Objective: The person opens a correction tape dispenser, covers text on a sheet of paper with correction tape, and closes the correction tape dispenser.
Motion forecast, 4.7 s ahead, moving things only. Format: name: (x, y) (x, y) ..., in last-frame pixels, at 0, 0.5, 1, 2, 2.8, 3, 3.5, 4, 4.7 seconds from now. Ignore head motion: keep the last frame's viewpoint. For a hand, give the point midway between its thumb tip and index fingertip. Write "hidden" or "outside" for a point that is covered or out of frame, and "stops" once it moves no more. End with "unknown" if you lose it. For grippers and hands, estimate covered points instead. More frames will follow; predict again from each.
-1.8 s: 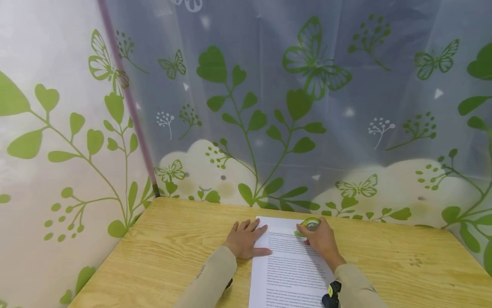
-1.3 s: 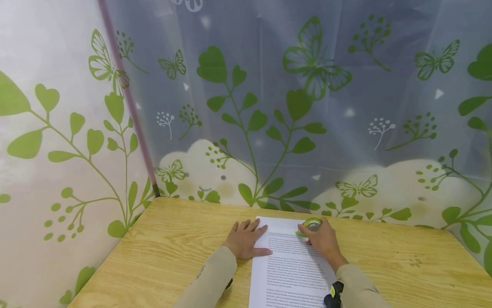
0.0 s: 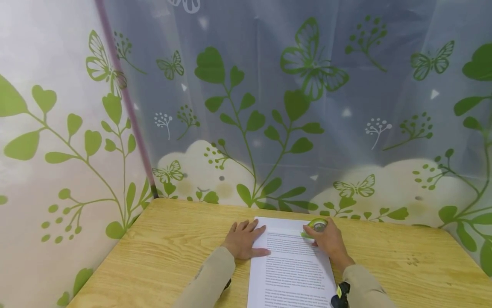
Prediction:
green correction tape dispenser: (316, 226) (318, 225) (322, 226) (327, 227) (330, 227) (333, 228) (338, 226) (329, 227) (285, 222)
right hand: (309, 222) (310, 221) (313, 220) (317, 223) (321, 223) (323, 221) (331, 217) (321, 213) (277, 213)

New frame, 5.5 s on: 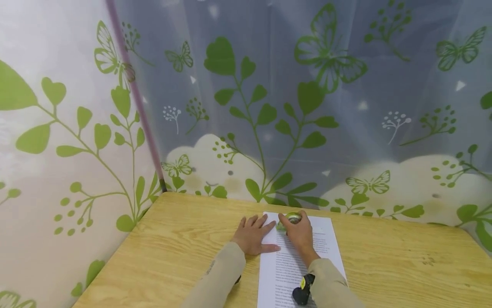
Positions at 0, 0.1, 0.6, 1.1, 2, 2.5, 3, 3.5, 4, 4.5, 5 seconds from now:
green correction tape dispenser: (291, 219) (291, 218) (291, 219) (293, 219) (299, 220) (301, 220) (303, 220) (307, 221) (309, 221) (312, 221) (315, 222)
right hand: (284, 212) (284, 212) (284, 213) (287, 212) (291, 214) (293, 214) (295, 214) (298, 215) (300, 215) (302, 215) (305, 216)

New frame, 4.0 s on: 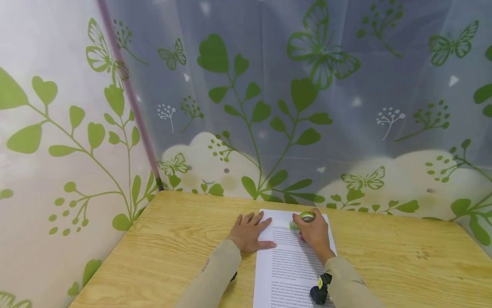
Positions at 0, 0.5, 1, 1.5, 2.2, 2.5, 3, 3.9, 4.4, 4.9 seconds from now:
green correction tape dispenser: (305, 217) (308, 218) (311, 218) (312, 219) (316, 219) (318, 219) (320, 220) (326, 220) (329, 221) (333, 221)
right hand: (296, 212) (298, 212) (301, 213) (303, 213) (306, 213) (308, 214) (310, 214) (316, 215) (318, 214) (321, 216)

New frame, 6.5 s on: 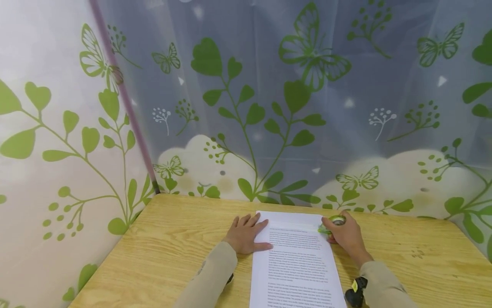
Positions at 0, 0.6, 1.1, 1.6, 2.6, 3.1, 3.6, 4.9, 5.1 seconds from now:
green correction tape dispenser: (335, 222) (339, 224) (342, 223) (291, 219) (286, 220) (284, 220) (282, 219) (289, 219) (290, 220)
right hand: (323, 215) (336, 210) (335, 211) (285, 209) (279, 213) (278, 213) (277, 211) (282, 213) (283, 213)

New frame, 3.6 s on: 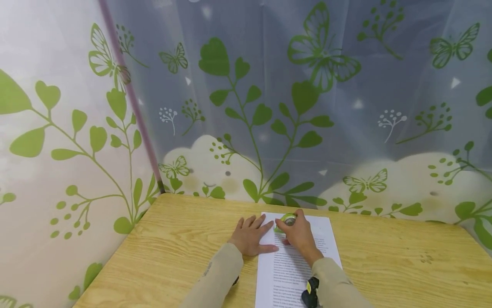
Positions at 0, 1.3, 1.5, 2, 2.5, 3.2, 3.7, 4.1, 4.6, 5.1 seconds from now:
green correction tape dispenser: (288, 221) (294, 221) (295, 222) (300, 222) (304, 222) (309, 223) (314, 223) (317, 224) (320, 224) (324, 225)
right hand: (282, 213) (287, 215) (289, 215) (292, 216) (297, 216) (301, 217) (305, 217) (309, 219) (311, 219) (315, 220)

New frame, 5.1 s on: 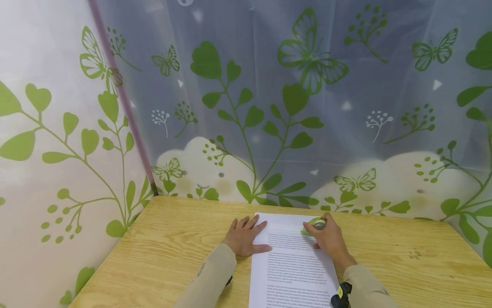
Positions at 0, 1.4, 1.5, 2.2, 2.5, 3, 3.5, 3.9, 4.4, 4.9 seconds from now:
green correction tape dispenser: (316, 224) (323, 225) (323, 225) (323, 226) (323, 226) (323, 225) (323, 226) (322, 226) (328, 225) (328, 228)
left hand: (267, 230) (267, 230) (267, 230) (265, 230) (266, 241) (265, 255) (264, 256) unknown
right hand: (307, 219) (313, 219) (313, 220) (313, 221) (313, 220) (313, 221) (313, 221) (313, 221) (320, 214) (322, 218)

